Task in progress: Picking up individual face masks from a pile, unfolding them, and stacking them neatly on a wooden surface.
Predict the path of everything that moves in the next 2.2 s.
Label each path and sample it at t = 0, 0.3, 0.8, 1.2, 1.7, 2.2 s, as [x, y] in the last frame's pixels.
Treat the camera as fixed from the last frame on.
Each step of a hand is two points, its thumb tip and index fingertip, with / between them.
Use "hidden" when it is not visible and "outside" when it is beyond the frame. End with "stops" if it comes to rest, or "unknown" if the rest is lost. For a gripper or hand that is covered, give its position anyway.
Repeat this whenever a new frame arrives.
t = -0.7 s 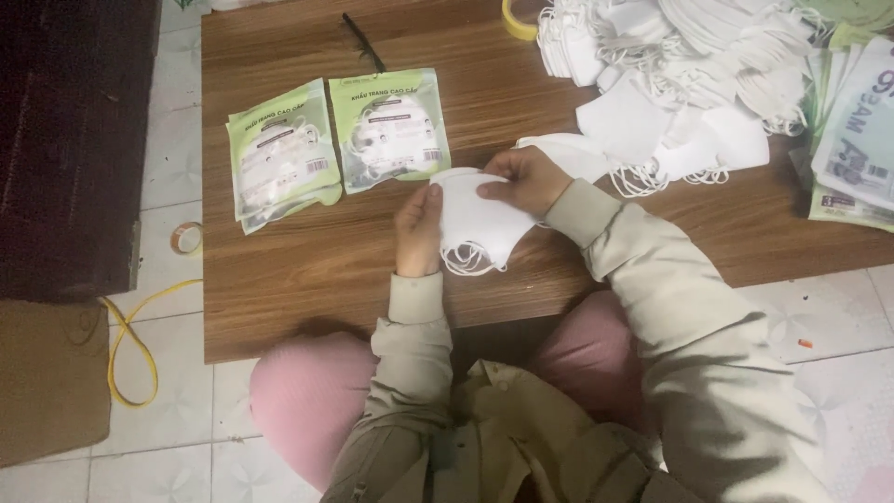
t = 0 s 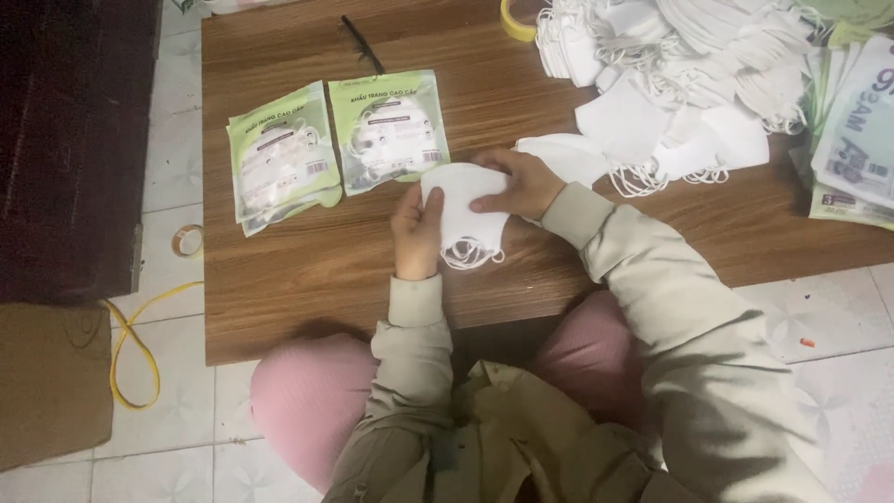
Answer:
single white face mask: [559, 156] [559, 156] [559, 156] [559, 156] [535, 165] [532, 164]
left hand: [437, 191]/[432, 174] [452, 199]/[451, 173] [432, 194]/[437, 176] stops
right hand: [469, 209]/[476, 164] [484, 189]/[486, 170] [538, 175]/[571, 145] [540, 172]/[562, 136] [552, 164]/[557, 137] [551, 147]/[551, 134]

